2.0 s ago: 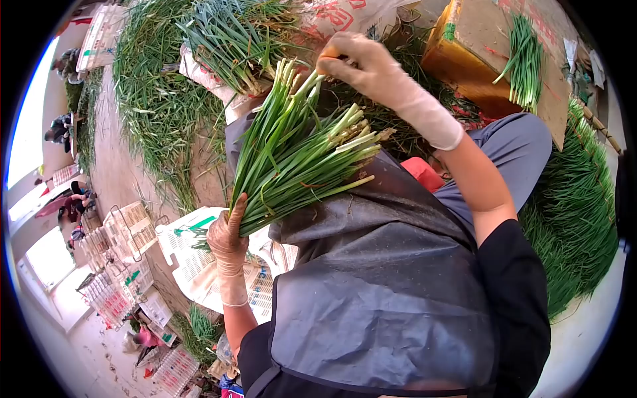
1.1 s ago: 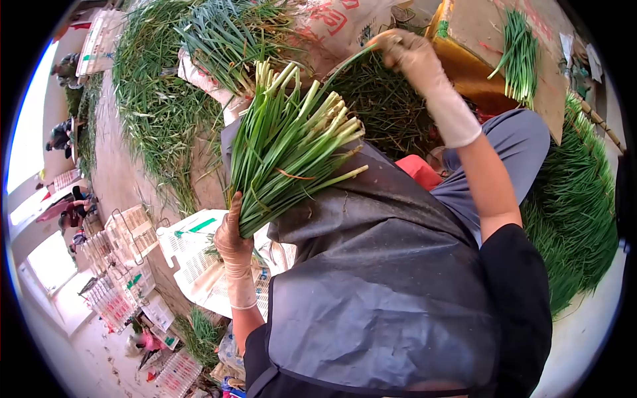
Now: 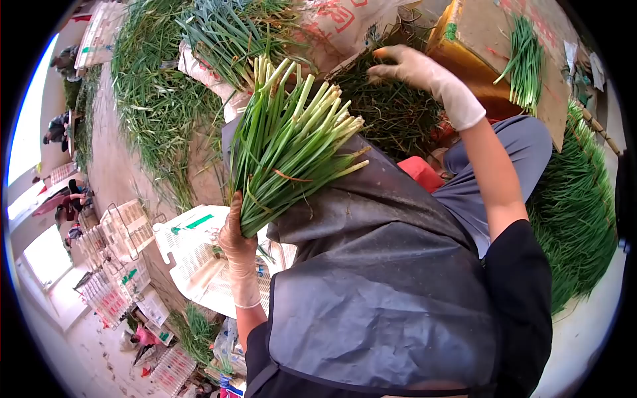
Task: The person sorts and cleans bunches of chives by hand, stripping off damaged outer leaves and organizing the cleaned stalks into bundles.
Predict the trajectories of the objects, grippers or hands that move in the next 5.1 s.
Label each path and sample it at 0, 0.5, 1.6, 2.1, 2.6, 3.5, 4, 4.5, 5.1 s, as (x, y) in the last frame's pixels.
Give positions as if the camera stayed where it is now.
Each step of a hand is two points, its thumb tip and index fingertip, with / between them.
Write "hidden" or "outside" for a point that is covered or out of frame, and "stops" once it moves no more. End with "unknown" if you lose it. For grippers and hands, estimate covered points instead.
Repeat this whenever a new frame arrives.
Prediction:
bunch of green chives: (283, 149) (279, 157) (275, 156) (276, 156) (276, 146) (300, 161) (303, 168) (309, 164) (307, 160)
left hand: (250, 217)/(235, 196) (246, 220)/(225, 197) (239, 218)/(223, 197) (240, 216)/(229, 194) (255, 230)/(240, 200) (269, 244)/(262, 205) (272, 242)/(264, 211) (273, 237)/(268, 208) (273, 238)/(266, 204)
right hand: (372, 70)/(372, 57) (310, 133)/(295, 127) (393, 33)/(377, 37) (297, 124)/(286, 108) (336, 123)/(325, 111) (398, 46)/(379, 47) (386, 46)/(381, 45) (351, 34)/(344, 40) (387, 51)/(379, 50)

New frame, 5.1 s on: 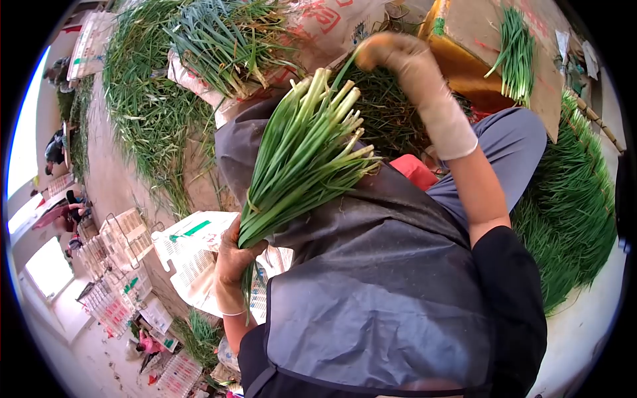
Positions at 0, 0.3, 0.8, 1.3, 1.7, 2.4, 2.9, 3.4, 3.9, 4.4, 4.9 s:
bunch of green chives: (297, 164) (288, 167) (288, 165) (289, 166) (288, 166) (289, 164) (287, 167) (280, 164) (274, 166) (278, 163) (273, 157)
left hand: (266, 243)/(258, 210) (263, 250)/(257, 214) (264, 247)/(257, 211) (264, 245)/(255, 209) (263, 245)/(255, 208) (264, 241)/(257, 207) (263, 241)/(258, 207) (262, 247)/(266, 219) (261, 244)/(263, 218) (261, 244)/(263, 220) (262, 240)/(266, 226)
right hand: (371, 51)/(363, 50) (379, 62)/(381, 51) (357, 60)/(352, 54) (351, 46)/(356, 41) (309, 98)/(313, 88) (326, 64)/(321, 59) (303, 121)/(300, 108) (330, 63)/(316, 76) (312, 130)/(307, 116) (323, 78)/(323, 62) (286, 104)/(292, 97)

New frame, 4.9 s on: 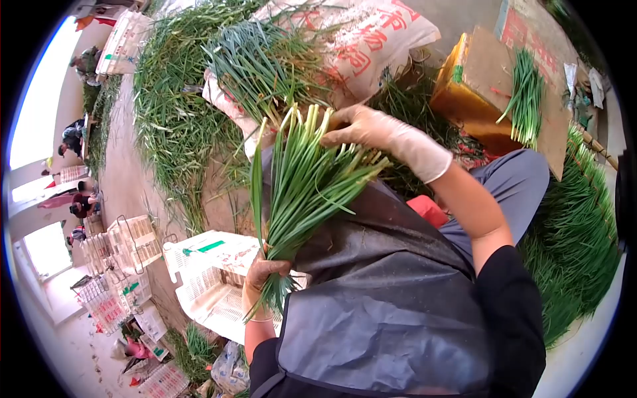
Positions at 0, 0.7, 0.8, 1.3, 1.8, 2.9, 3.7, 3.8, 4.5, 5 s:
bunch of green chives: (304, 189) (297, 187) (299, 186) (294, 200) (287, 216) (290, 193) (286, 202) (290, 198) (294, 198) (286, 210)
left hand: (286, 264)/(290, 252) (281, 267)/(286, 243) (281, 266)/(288, 243) (283, 268)/(288, 253) (282, 268)/(287, 247) (275, 263)/(281, 267) (288, 267)/(290, 266) (290, 266)/(291, 263) (284, 269)/(290, 252) (279, 263)/(297, 247)
right hand: (324, 143)/(328, 137) (393, 95)/(398, 84) (349, 121)/(352, 117) (323, 139)/(326, 139) (357, 125)/(349, 101) (339, 128)/(338, 131) (257, 158)/(259, 123) (247, 156)/(255, 133) (421, 25)/(409, 35) (296, 181)/(298, 188)

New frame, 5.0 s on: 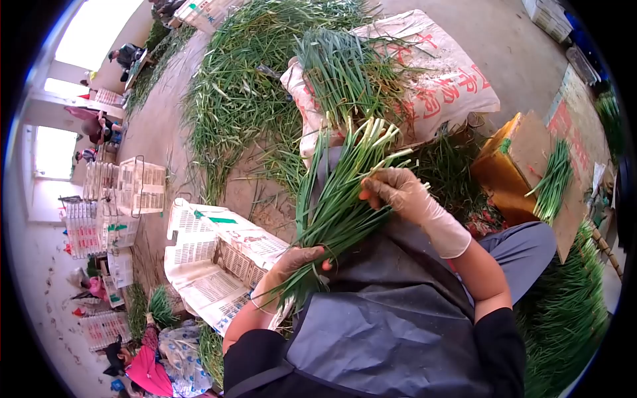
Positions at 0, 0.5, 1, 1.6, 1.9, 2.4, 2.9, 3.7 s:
bunch of green chives: (338, 204) (343, 202) (343, 203) (343, 200) (346, 204) (345, 206) (349, 205) (354, 197)
left hand: (315, 249)/(332, 243) (319, 253)/(327, 237) (319, 254)/(327, 234) (320, 253)/(324, 236) (323, 259)/(325, 243) (320, 259)/(324, 245) (320, 257)/(326, 239) (331, 246)/(331, 232)
right hand: (372, 176)/(367, 184) (392, 172)/(395, 157) (378, 200)/(382, 192) (438, 165)/(438, 160) (364, 157)/(365, 151) (365, 146)/(366, 146) (379, 146)/(376, 150) (331, 249)/(286, 212)

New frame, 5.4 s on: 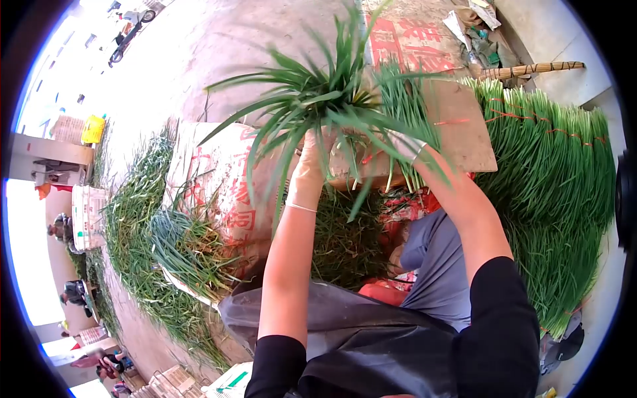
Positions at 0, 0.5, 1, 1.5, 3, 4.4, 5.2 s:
bunch of green chives: (330, 104) (305, 77) (136, 318) (145, 361) (166, 348) (183, 348) (179, 354)
left hand: (345, 117)/(332, 95) (294, 93)/(302, 67) (108, 312)/(89, 272) (119, 359)/(108, 341) (127, 354)/(119, 342) (151, 356)/(142, 344) (144, 357)/(134, 347)
right hand: (340, 125)/(333, 105) (299, 118)/(289, 91) (263, 338)/(259, 332) (188, 346)/(152, 349) (231, 352)/(216, 341) (224, 345)/(223, 341) (280, 281)/(274, 268)

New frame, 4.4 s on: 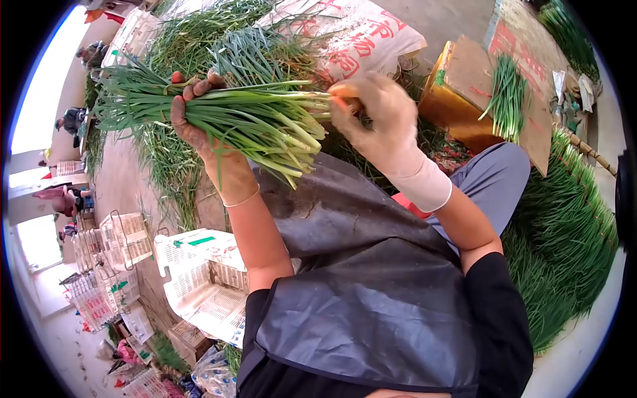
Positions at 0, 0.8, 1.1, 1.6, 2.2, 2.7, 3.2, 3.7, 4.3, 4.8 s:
bunch of green chives: (231, 111) (212, 123) (228, 102) (250, 92) (248, 97) (237, 107) (233, 92) (256, 79) (228, 86) (238, 84)
left hand: (177, 98)/(178, 80) (160, 102)/(157, 86) (195, 76)/(193, 63) (232, 60)/(233, 56) (227, 62)/(231, 59) (206, 80)/(210, 76) (206, 66)/(208, 66) (244, 47)/(250, 48) (211, 62)/(216, 63) (219, 51)/(226, 54)
right hand: (331, 105)/(343, 95) (385, 111)/(386, 98) (330, 114)/(325, 104) (321, 101)/(316, 83) (388, 91)/(377, 99) (418, 40)/(405, 46) (387, 112)/(388, 113) (330, 94)/(332, 94) (393, 106)/(390, 92) (394, 89)/(387, 81)

